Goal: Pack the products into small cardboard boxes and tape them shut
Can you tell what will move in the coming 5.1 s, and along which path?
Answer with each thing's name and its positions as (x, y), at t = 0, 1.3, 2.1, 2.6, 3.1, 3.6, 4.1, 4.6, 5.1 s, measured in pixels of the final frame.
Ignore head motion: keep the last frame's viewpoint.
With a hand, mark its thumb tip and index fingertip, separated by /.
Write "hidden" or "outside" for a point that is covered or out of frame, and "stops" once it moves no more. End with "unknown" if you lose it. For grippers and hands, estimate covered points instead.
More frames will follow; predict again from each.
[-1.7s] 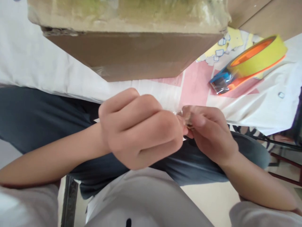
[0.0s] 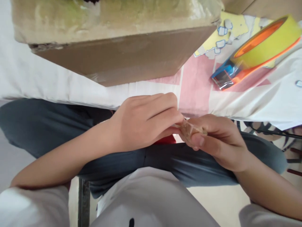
small cardboard box with yellowish tape marks: (120, 41) (120, 41) (120, 41) (120, 41) (120, 41) (120, 41) (84, 20) (94, 33) (110, 38)
strip of clear tape: (189, 130) outside (191, 137) (168, 119) (168, 126) hidden hidden hidden outside

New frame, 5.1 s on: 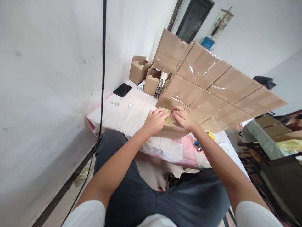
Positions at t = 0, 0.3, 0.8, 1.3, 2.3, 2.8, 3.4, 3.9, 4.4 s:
small cardboard box with yellowish tape marks: (171, 126) (174, 128) (174, 128) (173, 125) (214, 141) (245, 158) (228, 135) stops
left hand: (164, 119)/(169, 116) (169, 124)/(173, 121) (168, 127)/(176, 124) (168, 123)/(171, 116) (158, 115)/(154, 113) (165, 121)/(161, 120) (175, 125)/(171, 127) (169, 122)/(163, 130) (169, 125)/(164, 130)
right hand: (173, 114)/(172, 119) (172, 118)/(172, 119) (171, 117)/(176, 115) (186, 134)/(191, 117) (223, 159)/(240, 150) (238, 159)/(262, 171) (214, 131)/(214, 130) (176, 121)/(172, 125) (172, 131)/(169, 133)

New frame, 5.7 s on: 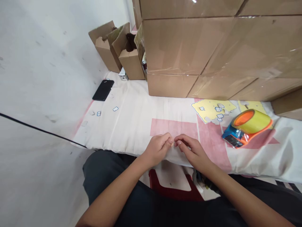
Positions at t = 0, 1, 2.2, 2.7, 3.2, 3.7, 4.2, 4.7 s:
small brown cardboard box: (108, 48) (108, 48) (108, 48) (108, 48) (106, 44) (135, 123) (172, 113) (190, 113)
left hand: (173, 138)/(168, 148) (173, 140)/(179, 131) (97, 120)/(108, 91) (111, 102)/(114, 103) (140, 117)/(138, 121) (99, 203)/(99, 185) (129, 79)/(125, 73) unknown
right hand: (178, 141)/(173, 143) (179, 131)/(161, 134) (99, 114)/(106, 94) (96, 78)/(107, 58) (102, 59)/(106, 51) (156, 102)/(163, 116) (200, 118)/(188, 115) (214, 129)/(220, 137)

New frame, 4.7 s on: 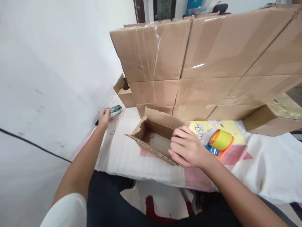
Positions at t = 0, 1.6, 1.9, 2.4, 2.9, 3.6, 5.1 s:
small brown cardboard box: (158, 137) (154, 146) (156, 148) (159, 143) (158, 146) (161, 144) (154, 171)
green and white drink carton: hidden (164, 145) (154, 161) (155, 155) (157, 159) (154, 155) (158, 155)
right hand: (170, 149)/(178, 154) (172, 153)/(172, 143) (165, 155)/(160, 155) (159, 156)/(163, 154) (157, 164)/(157, 154) (157, 154)/(158, 152) (200, 156)/(187, 135)

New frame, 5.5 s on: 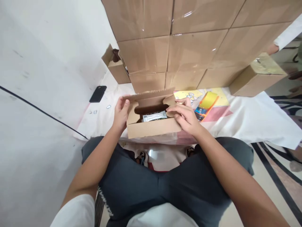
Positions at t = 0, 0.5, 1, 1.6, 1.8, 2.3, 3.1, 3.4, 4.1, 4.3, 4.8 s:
orange and blue tape dispenser with yellow roll: (206, 105) (206, 105) (206, 105) (206, 105) (206, 105) (206, 107) (202, 105) (200, 104) (208, 119) (207, 120) (203, 130)
left hand: (128, 99)/(130, 96) (132, 103)/(133, 107) (133, 112)/(133, 109) (133, 115)/(134, 116) (134, 113)/(135, 116) (153, 122)/(158, 107) (154, 122)/(160, 104) (153, 122)/(160, 103) (203, 136)/(206, 135) (208, 138)/(209, 132) (213, 149)/(210, 134)
right hand: (175, 113)/(166, 111) (176, 115)/(179, 102) (173, 107)/(179, 106) (176, 109)/(177, 105) (177, 108)/(175, 105) (203, 104)/(203, 100) (206, 104)/(206, 109) (201, 106)/(202, 111) (218, 116)/(214, 117) (220, 115)/(214, 117) (215, 117)/(215, 129)

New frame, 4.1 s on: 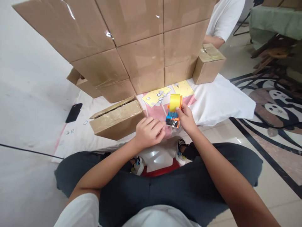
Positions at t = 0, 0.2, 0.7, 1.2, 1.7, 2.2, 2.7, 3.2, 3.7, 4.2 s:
orange and blue tape dispenser with yellow roll: (175, 110) (174, 111) (172, 120) (173, 118) (173, 117) (173, 118) (175, 118) (173, 116) (178, 112) (183, 107)
left hand: (162, 128)/(166, 126) (170, 128)/(170, 123) (174, 137)/(172, 123) (178, 129)/(172, 124) (176, 126)/(166, 123) (177, 128)/(166, 128) (174, 127)/(176, 123) (174, 128)/(177, 124) (182, 149)/(189, 149) (181, 157)/(187, 157)
right hand: (175, 107)/(175, 108) (175, 105)/(174, 107) (168, 108)/(175, 118) (170, 109)/(179, 118) (170, 108)/(177, 116) (169, 107)/(176, 115) (169, 106)/(178, 115) (178, 98)/(175, 111) unknown

